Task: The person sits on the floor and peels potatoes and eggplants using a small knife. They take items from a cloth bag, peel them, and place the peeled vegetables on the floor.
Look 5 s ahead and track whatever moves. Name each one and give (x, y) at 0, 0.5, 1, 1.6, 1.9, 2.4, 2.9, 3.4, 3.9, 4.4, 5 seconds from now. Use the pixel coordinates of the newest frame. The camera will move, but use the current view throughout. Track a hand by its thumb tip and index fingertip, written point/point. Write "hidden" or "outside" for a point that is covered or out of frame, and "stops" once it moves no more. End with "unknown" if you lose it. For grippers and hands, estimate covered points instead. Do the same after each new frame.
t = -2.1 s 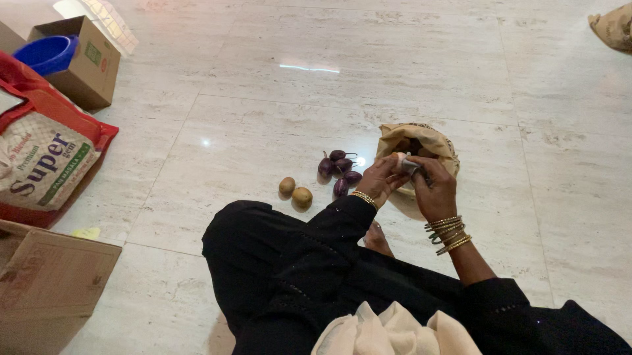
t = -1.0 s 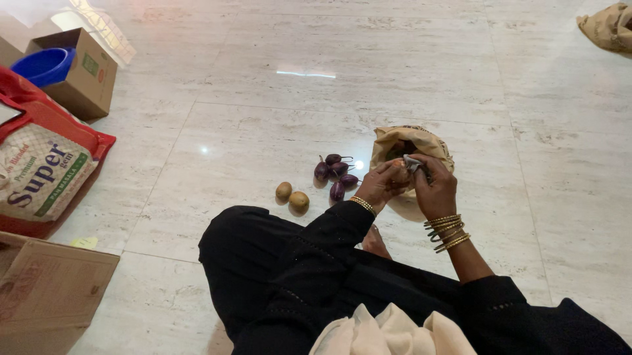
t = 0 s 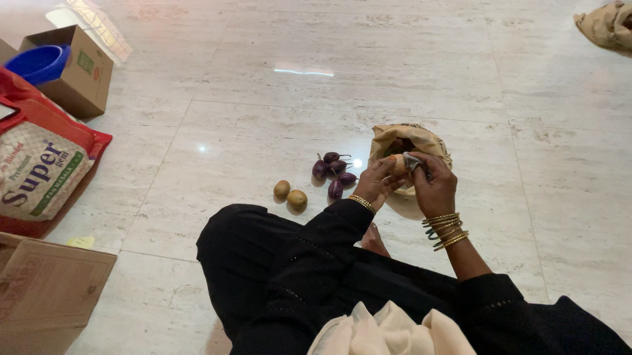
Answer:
small grey cloth: (413, 163) (415, 160) (412, 161) (409, 164) (407, 163) (415, 161) (411, 161) (411, 162) (398, 162) (397, 165) (404, 164)
left hand: (390, 159)/(394, 158) (392, 159)/(396, 157) (393, 160)/(396, 158) (391, 161)/(396, 159) (392, 162)/(396, 159) (394, 160)/(402, 157) (392, 156)/(398, 155) (385, 152)/(393, 150) stops
right hand: (417, 167)/(411, 153) (419, 164)/(414, 151) (416, 166)/(412, 152) (413, 168)/(410, 155) (413, 167)/(408, 155) (418, 164)/(413, 152) (414, 164)/(411, 153) (413, 164)/(410, 154) (404, 170)/(401, 157) (403, 170)/(400, 157) (408, 167)/(406, 154)

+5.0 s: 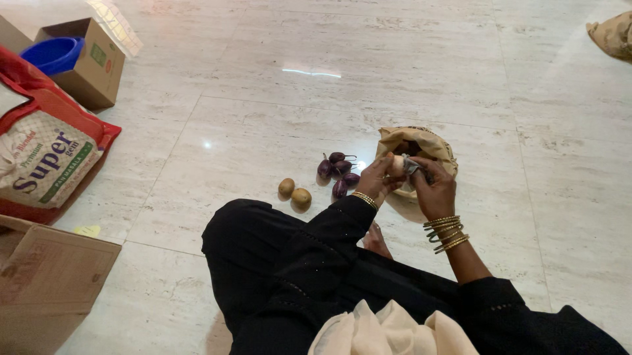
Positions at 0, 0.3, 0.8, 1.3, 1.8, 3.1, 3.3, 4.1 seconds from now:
left hand: (390, 155)/(396, 157) (391, 157)/(396, 158) (400, 160)/(411, 165) (391, 156)/(399, 161) (395, 159)/(400, 159) (394, 156)/(397, 161) (396, 161)/(401, 162) (394, 160)/(399, 156)

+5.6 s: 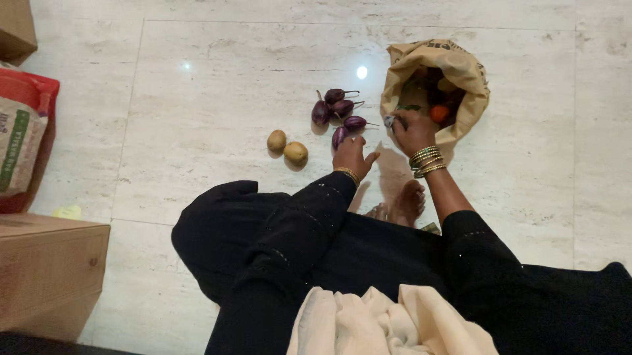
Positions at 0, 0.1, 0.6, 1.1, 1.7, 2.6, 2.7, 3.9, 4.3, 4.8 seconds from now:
small grey cloth: (391, 121) (411, 107) (430, 109) (420, 122) (364, 97) (325, 124) (333, 116) (331, 117) (336, 109) (335, 106)
red tomato: (439, 113) hidden hidden hidden hidden (317, 121) (325, 123) (311, 115) (321, 119) (325, 118)
left hand: (379, 155)/(364, 143) (390, 142)/(379, 131) (421, 114)/(415, 114) (414, 108)/(409, 116) (365, 92)/(365, 80) (320, 117)/(326, 98) (323, 117)/(328, 100) (307, 110)/(316, 100) (318, 115)/(326, 106) (321, 116)/(330, 103)
right hand: (395, 121)/(395, 115) (416, 108)/(414, 102) (434, 109)/(434, 108) (428, 114)/(425, 113) (374, 97)/(364, 82) (340, 128)/(326, 113) (343, 121)/(332, 108) (340, 122)/(329, 108) (346, 113)/(337, 98) (344, 112)/(336, 98)

